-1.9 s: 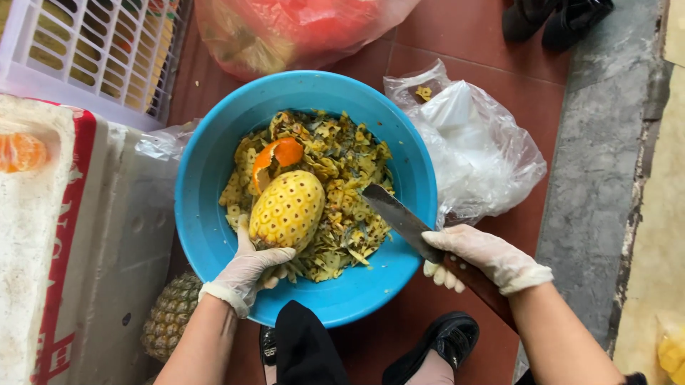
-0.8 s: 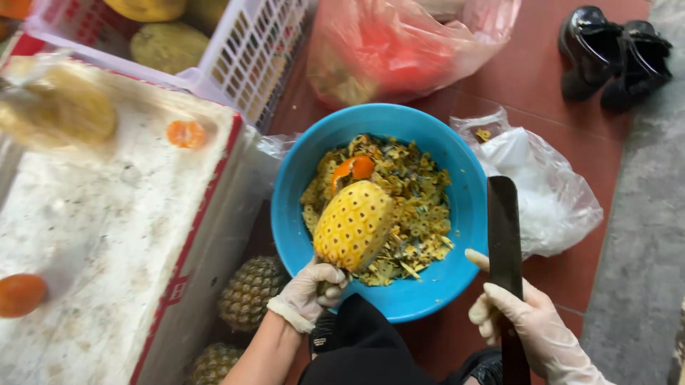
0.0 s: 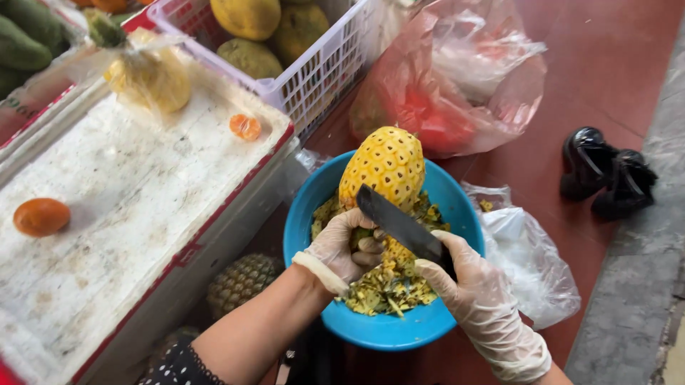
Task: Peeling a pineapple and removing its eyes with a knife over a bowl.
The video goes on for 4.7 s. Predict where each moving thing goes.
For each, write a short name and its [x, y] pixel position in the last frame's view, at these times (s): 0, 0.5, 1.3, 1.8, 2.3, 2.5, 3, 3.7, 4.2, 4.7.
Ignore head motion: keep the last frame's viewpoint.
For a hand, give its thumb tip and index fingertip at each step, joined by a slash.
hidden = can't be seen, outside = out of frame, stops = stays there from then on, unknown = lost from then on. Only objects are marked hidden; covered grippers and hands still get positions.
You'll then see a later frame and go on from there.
peeled yellow pineapple: [382, 174] [368, 198] [369, 205] [361, 204] [363, 207] [366, 215] [373, 232] [360, 222] [359, 222] [365, 232]
knife with wooden handle: [441, 257] [409, 244] [415, 228] [415, 256] [418, 266] [410, 231] [421, 214] [403, 232] [413, 263] [413, 212]
left hand: [373, 230]/[369, 229] [375, 244]/[367, 241] [364, 258]/[356, 260] [355, 257]/[347, 260] [354, 257]/[345, 259] [357, 267]/[350, 270] [356, 282]/[348, 287] [354, 272]/[346, 275] [346, 268]/[346, 268] [350, 280]/[344, 284]
right hand: [421, 268]/[434, 241] [384, 244]/[413, 252] [401, 227]/[415, 246] [400, 261]/[419, 271] [405, 269]/[419, 279] [401, 236]/[412, 253] [419, 213]/[425, 246] [394, 238]/[408, 256] [401, 268]/[417, 279] [406, 208]/[400, 238]

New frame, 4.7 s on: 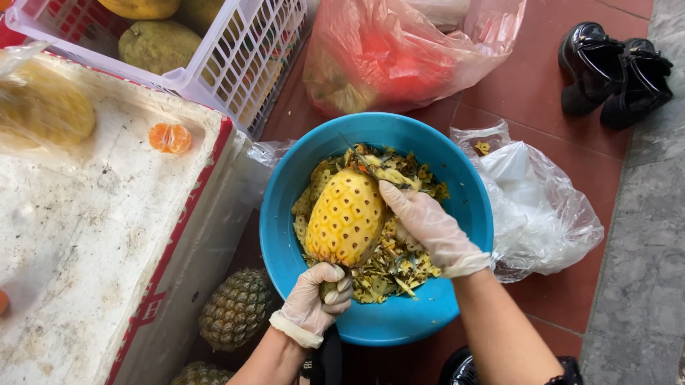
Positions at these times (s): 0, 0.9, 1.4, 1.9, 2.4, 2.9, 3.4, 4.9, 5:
peeled yellow pineapple: [346, 218] [325, 209] [328, 206] [324, 203] [329, 209] [340, 217] stops
knife with wooden handle: [393, 186] [384, 232] [400, 258] [395, 250] [400, 240] [376, 188] [403, 267] [383, 203] [384, 209]
left hand: [342, 275]/[336, 281] [338, 252]/[330, 260] [329, 254]/[324, 261] [328, 254]/[319, 263] [327, 264]/[328, 265] [341, 277]/[342, 275] [341, 262]/[328, 266] [348, 260]/[339, 255] [346, 262]/[336, 254]
right hand: [383, 184]/[385, 217] [363, 243]/[390, 245] [382, 272]/[407, 260] [372, 256]/[397, 255] [380, 242]/[400, 253] [377, 194]/[381, 223] [387, 278]/[408, 272] [371, 211]/[394, 229] [371, 214]/[393, 229]

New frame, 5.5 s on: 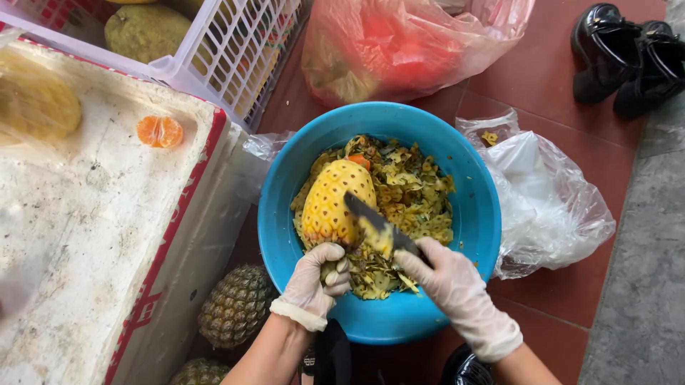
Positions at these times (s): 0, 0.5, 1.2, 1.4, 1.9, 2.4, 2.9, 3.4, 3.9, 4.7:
peeled yellow pineapple: [337, 204] [351, 214] [341, 212] [339, 208] [334, 209] [342, 218] [350, 221] [343, 220] [347, 226] [325, 213]
knife with wooden handle: [405, 244] [419, 198] [388, 204] [397, 223] [377, 205] [397, 222] [391, 183] [405, 219] [394, 196] [396, 220]
left hand: [343, 257]/[330, 263] [353, 269]/[342, 279] [349, 263]/[323, 232] [348, 258]/[327, 232] [345, 256]/[323, 228] [346, 268]/[324, 232] [352, 273]/[323, 230] [339, 276]/[316, 227] [338, 282]/[317, 230] [327, 267]/[294, 220]
right hand: [401, 249]/[410, 261] [416, 193]/[413, 229] [377, 216]/[398, 234] [392, 230]/[408, 251] [366, 211]/[390, 226] [398, 225]/[411, 250] [387, 187]/[398, 214] [397, 224]/[415, 243] [392, 201]/[400, 228] [377, 226]/[406, 229]

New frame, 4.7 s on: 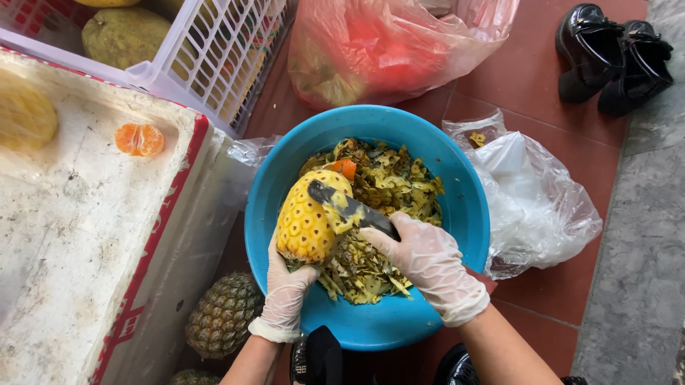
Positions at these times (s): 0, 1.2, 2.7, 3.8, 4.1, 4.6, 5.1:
peeled yellow pineapple: [311, 217] [336, 235] [325, 237] stops
knife with wooden handle: [382, 224] [393, 222] [598, 332] [436, 260] [439, 254] [563, 253] [459, 257]
left hand: [314, 272]/[280, 225] [329, 291]/[300, 230] [314, 281]/[286, 220] [323, 275]/[290, 218] stops
right hand: [363, 230]/[393, 232] [378, 230]/[400, 248] [581, 318]/[605, 346] [471, 292]/[432, 248] [463, 282]/[433, 241] [582, 264]/[532, 237] [479, 276]/[445, 245]

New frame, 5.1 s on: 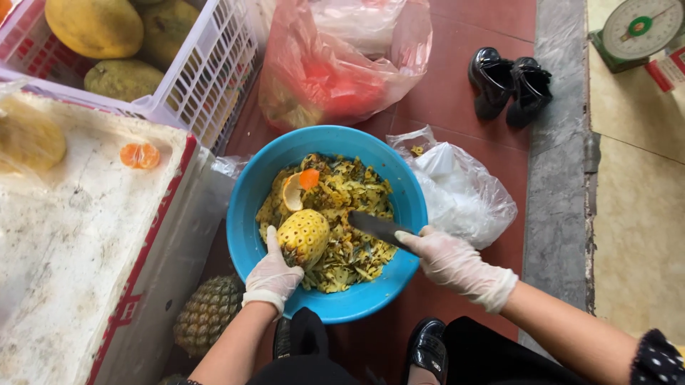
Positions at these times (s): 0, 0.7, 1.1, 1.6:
knife with wooden handle: [409, 240] [378, 243] stops
left hand: [300, 269]/[269, 227] [240, 235]/[243, 221] [232, 237]/[168, 193] [273, 211]/[270, 206]
right hand: [427, 255]/[397, 233] [474, 175]/[461, 172] [406, 153]/[403, 153] [410, 159]/[404, 157]

